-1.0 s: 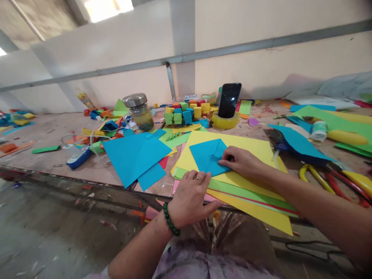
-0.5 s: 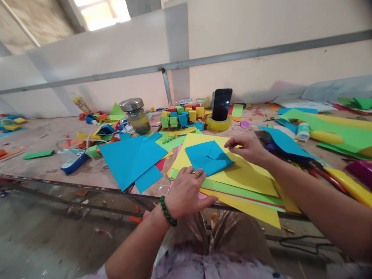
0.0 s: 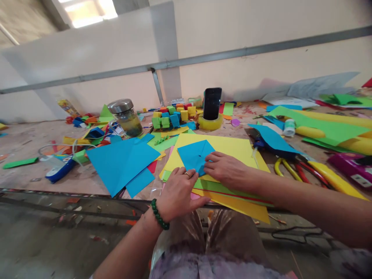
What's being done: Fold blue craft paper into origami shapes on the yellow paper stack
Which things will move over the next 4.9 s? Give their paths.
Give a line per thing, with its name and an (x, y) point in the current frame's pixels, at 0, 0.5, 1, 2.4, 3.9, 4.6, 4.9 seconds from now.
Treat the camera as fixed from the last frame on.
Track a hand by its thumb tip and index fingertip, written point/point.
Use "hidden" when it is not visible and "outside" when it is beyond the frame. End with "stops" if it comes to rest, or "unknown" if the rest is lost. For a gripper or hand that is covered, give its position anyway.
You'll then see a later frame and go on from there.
folded blue origami paper: (196, 157) (202, 157) (202, 157) (230, 242) outside outside (235, 218)
left hand: (211, 200)/(200, 178) (209, 202)/(199, 176) (206, 199)/(199, 175) outside unknown
right hand: (209, 178)/(209, 176) (234, 172)/(230, 172) (234, 164)/(234, 166) outside/(248, 246) unknown

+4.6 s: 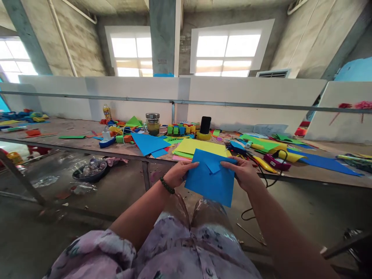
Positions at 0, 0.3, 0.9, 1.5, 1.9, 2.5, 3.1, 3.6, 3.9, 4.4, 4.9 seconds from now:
folded blue origami paper: (210, 177) (209, 149) (206, 146) (204, 156) (202, 151) (200, 149) (204, 145) (205, 146) (215, 167) (219, 175) (214, 179)
left hand: (202, 162)/(202, 168) (204, 147)/(202, 147) (198, 137)/(195, 136) (204, 149)/(203, 146) (196, 156)/(199, 148) (197, 157)/(199, 155) (196, 144)/(193, 143) (201, 152)/(200, 159) (202, 173)/(203, 175) (207, 184)/(201, 169) (201, 183)/(200, 186)
right hand: (220, 163)/(223, 159) (213, 149)/(214, 146) (206, 141)/(209, 137) (205, 149)/(203, 146) (211, 152)/(205, 146) (213, 152)/(208, 151) (211, 146)/(209, 148) (215, 154)/(218, 153) (224, 171)/(226, 177) (228, 182)/(229, 186) (224, 183)/(235, 171)

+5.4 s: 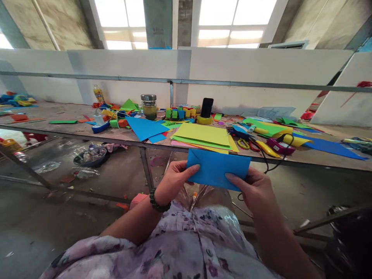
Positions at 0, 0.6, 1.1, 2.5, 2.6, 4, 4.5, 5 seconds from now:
folded blue origami paper: (217, 169) (212, 170) (214, 168) (217, 174) (217, 174) (198, 166) (203, 168) (216, 187)
left hand: (201, 166)/(202, 171) (202, 170)/(186, 144) (202, 176)/(199, 152) (201, 175)/(207, 163) (199, 172)/(199, 149) (192, 150)/(204, 152) (217, 178)/(217, 173) (227, 198)/(223, 206)
right hand: (226, 174)/(226, 166) (227, 174)/(239, 152) (232, 185)/(228, 167) (227, 184)/(222, 175) (228, 183)/(223, 174) (207, 193)/(197, 183) (226, 187)/(229, 176) (221, 191)/(219, 187)

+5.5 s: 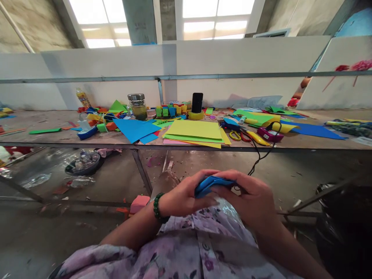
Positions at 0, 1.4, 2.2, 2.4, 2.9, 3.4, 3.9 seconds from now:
folded blue origami paper: (212, 184) (216, 189) (215, 186) (215, 188) (214, 188) (219, 189) (216, 192)
left hand: (219, 204)/(222, 177) (220, 199)/(225, 202) (212, 186)/(212, 187) (212, 187)/(213, 188) (215, 188)/(216, 187) (213, 189)/(215, 189) (213, 190)/(215, 190)
right hand: (214, 185)/(213, 179) (216, 188)/(216, 187) (219, 190)/(221, 186) (219, 191)/(222, 187) (221, 188)/(223, 187) (220, 192)/(223, 186) (224, 195)/(226, 188)

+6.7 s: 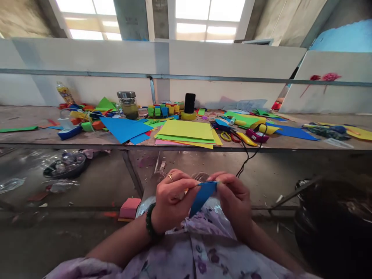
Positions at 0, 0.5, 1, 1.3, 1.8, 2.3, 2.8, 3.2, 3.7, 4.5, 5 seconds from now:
folded blue origami paper: (202, 196) (212, 176) (209, 177) (211, 176) (212, 176) (204, 181) (201, 147) (191, 114) (190, 115) (191, 118) (192, 119)
left hand: (200, 187)/(202, 191) (211, 191)/(209, 180) (198, 185)/(185, 154) (193, 173)/(200, 177) (188, 178)/(195, 162) (191, 180)/(189, 174) (191, 143)/(190, 134) (188, 107)/(185, 102) (181, 103)/(186, 107) (187, 110)/(188, 114) (185, 116)/(188, 114)
right hand: (218, 186)/(215, 187) (215, 164)/(221, 163) (221, 176)/(224, 167) (224, 176)/(226, 171) (223, 174)/(224, 170) (220, 179)/(219, 176) (213, 147)/(214, 146) (197, 115)/(199, 116) (195, 116)/(198, 119) stops

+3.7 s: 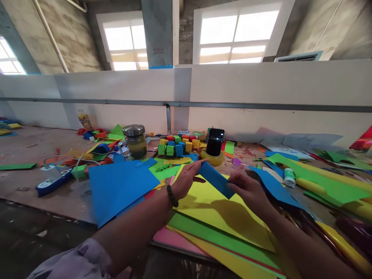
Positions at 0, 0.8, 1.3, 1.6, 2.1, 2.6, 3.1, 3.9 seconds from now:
left hand: (202, 161)/(209, 160) (211, 173)/(212, 171) (206, 175)/(210, 168) (211, 178)/(212, 171) (209, 178)/(211, 177) (219, 183)/(209, 156) (218, 180)/(216, 167) (211, 171)/(209, 175)
right hand: (226, 184)/(229, 184) (227, 184)/(231, 183) (228, 185)/(231, 183) (228, 184)/(231, 182) (227, 186)/(229, 186) (214, 176)/(222, 175) (214, 181)/(220, 183) (220, 181)/(225, 184)

